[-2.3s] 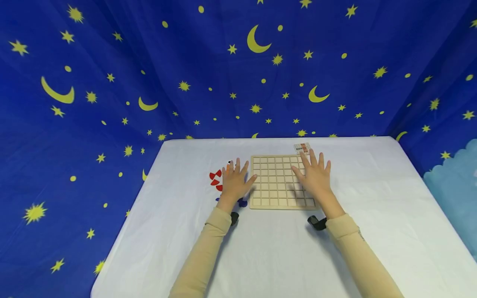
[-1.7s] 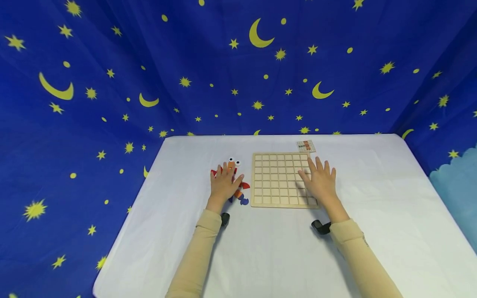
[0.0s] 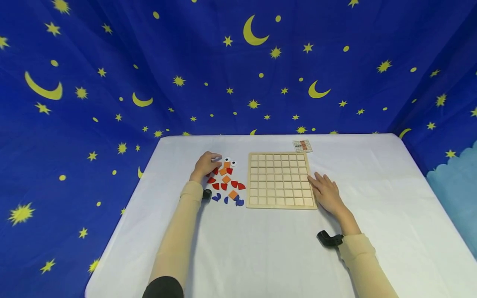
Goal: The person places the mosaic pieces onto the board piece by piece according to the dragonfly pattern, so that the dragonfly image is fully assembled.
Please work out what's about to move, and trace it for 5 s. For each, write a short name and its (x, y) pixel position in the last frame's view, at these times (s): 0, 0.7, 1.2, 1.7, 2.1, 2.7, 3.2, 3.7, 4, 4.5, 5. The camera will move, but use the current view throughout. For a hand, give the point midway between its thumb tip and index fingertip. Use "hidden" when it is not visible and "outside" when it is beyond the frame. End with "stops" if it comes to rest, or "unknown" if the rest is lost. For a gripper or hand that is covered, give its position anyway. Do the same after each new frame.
white eye tile: (227, 160) (227, 160) (227, 160) (227, 160) (227, 159) (226, 159) (231, 156) (242, 155) (250, 156) (261, 161) (266, 162)
left hand: (219, 160) (225, 159) (224, 159) (226, 160) (226, 161) (225, 161) (230, 157) (242, 156) (249, 158) (260, 162) (265, 164)

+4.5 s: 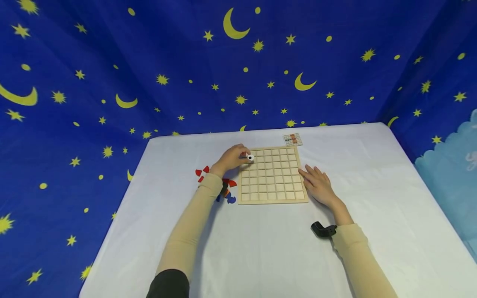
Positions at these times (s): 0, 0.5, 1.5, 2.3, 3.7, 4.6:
white eye tile: (250, 157) (256, 159) stops
left hand: (250, 159) (255, 160) (259, 160) (259, 159) (227, 158) (227, 162)

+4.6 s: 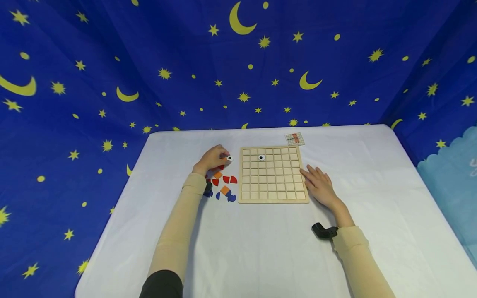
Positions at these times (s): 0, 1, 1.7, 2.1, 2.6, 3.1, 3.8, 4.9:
white eye tile: (229, 157) (239, 152) (253, 151) (261, 153) (265, 154) (268, 156) stops
left hand: (228, 160) (238, 155) (251, 154) (260, 156) (264, 157) (267, 158) stops

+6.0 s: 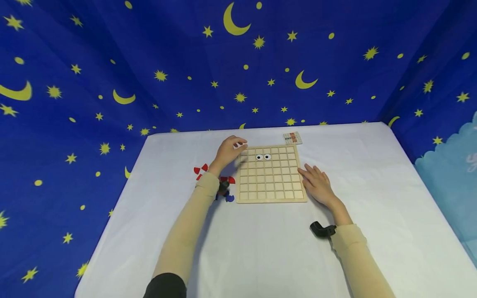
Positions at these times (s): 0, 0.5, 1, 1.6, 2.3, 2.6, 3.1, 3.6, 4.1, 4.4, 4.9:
red quarter-circle tile: (204, 167) (204, 167) (204, 167) (204, 167) (204, 167) (204, 167) (204, 167) (204, 166) (211, 160) (218, 159) (242, 156)
left hand: (245, 144) (218, 150) (210, 160) (203, 167) (203, 167) (204, 167) (204, 167) (204, 167) (211, 161) (219, 159) (243, 157)

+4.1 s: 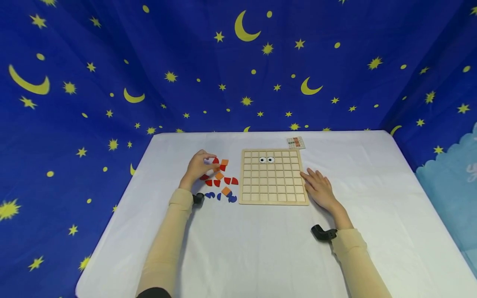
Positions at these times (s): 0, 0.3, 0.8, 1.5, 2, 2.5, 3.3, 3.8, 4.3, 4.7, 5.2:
red quarter-circle tile: (215, 161) (222, 159) (246, 157) (264, 162) (269, 165) stops
left hand: (216, 161) (223, 160) (247, 158) (265, 164) (270, 167) (270, 167) (269, 166) (268, 164) (240, 158) (217, 165) (196, 164)

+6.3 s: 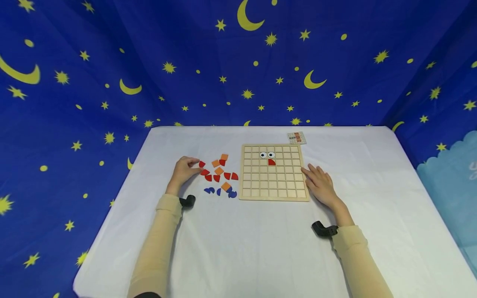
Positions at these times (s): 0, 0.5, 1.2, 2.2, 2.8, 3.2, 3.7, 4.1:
red quarter-circle tile: (201, 164) (201, 164) (202, 164) (214, 154) (236, 152) (246, 153) (255, 156) (263, 156)
left hand: (199, 165) (200, 165) (200, 165) (213, 156) (234, 153) (245, 155) (255, 157) (262, 158)

